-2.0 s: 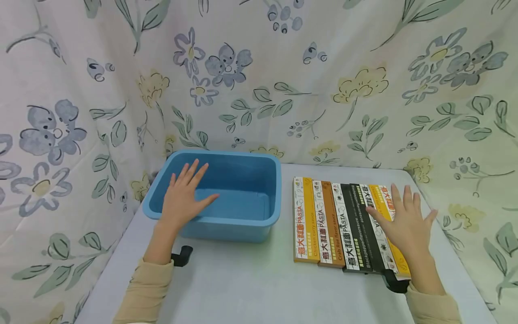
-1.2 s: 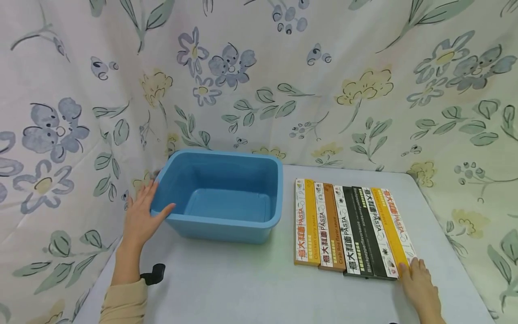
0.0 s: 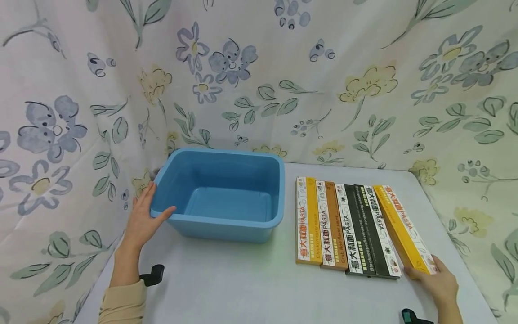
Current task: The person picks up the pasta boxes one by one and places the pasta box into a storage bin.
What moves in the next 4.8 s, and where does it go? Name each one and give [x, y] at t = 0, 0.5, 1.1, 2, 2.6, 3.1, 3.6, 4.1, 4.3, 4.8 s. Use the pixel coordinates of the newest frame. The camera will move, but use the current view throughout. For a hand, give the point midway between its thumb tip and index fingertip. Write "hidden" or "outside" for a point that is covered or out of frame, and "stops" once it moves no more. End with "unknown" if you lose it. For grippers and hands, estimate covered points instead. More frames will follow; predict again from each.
yellow and white pasta box: [404, 228] [406, 220] [408, 211] [385, 199] [368, 196] [356, 193] [332, 192] [309, 191] [301, 191] [276, 191]

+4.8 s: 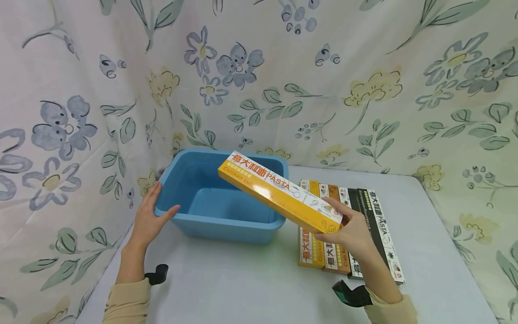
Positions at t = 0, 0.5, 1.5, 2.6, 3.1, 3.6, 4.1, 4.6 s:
yellow and white pasta box: [280, 193] [253, 196] [232, 203] [218, 206] [217, 207] [219, 208] [221, 209] [229, 217]
right hand: [320, 217] [291, 214] [255, 200] [229, 201] [232, 203] [232, 205] stops

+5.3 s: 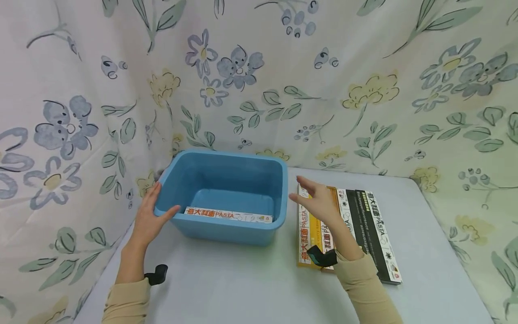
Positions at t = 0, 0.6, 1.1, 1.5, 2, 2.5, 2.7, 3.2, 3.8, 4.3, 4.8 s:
right hand: [294, 187] [368, 223] [392, 259] [389, 265] [392, 270] [392, 278] [390, 280] [393, 278] [395, 276] [397, 272] [397, 263]

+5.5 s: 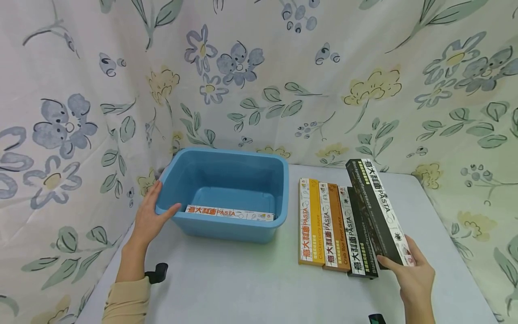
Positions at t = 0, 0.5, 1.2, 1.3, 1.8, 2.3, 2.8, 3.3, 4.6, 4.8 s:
black and white pasta box: [380, 212] [369, 207] [342, 194] [337, 192] [314, 186] [294, 187] [282, 187] [264, 184] [233, 186] [232, 187]
right hand: [394, 248] [386, 243] [362, 228] [359, 225] [341, 217] [327, 210] [317, 204] [297, 197] [249, 181] [245, 182]

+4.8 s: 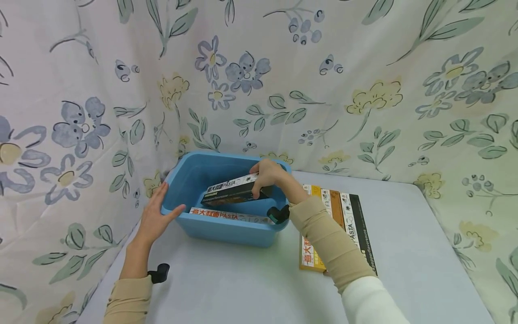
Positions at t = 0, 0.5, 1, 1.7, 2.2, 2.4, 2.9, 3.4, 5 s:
black and white pasta box: [237, 190] [234, 192] [228, 193] [223, 193] [225, 192] [230, 196] [238, 200] stops
right hand: [250, 185] [245, 186] [238, 186] [232, 187] [236, 186] [237, 183] [243, 174] [269, 165] [370, 235]

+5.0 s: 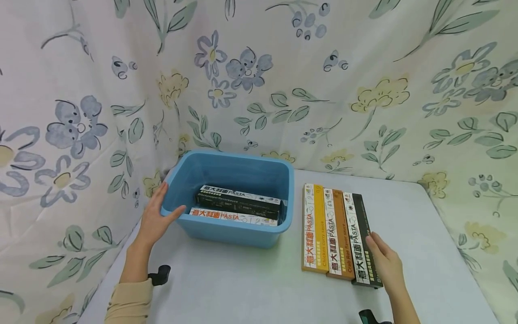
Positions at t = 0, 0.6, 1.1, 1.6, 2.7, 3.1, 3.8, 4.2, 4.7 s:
black and white pasta box: [362, 238] [362, 238] [360, 236] [361, 236] [365, 238] [366, 233] [364, 226] [362, 223] [357, 218]
right hand: [374, 236] [377, 255] [365, 267] [365, 268] [371, 272] [374, 269] [374, 262] [374, 260] [371, 254]

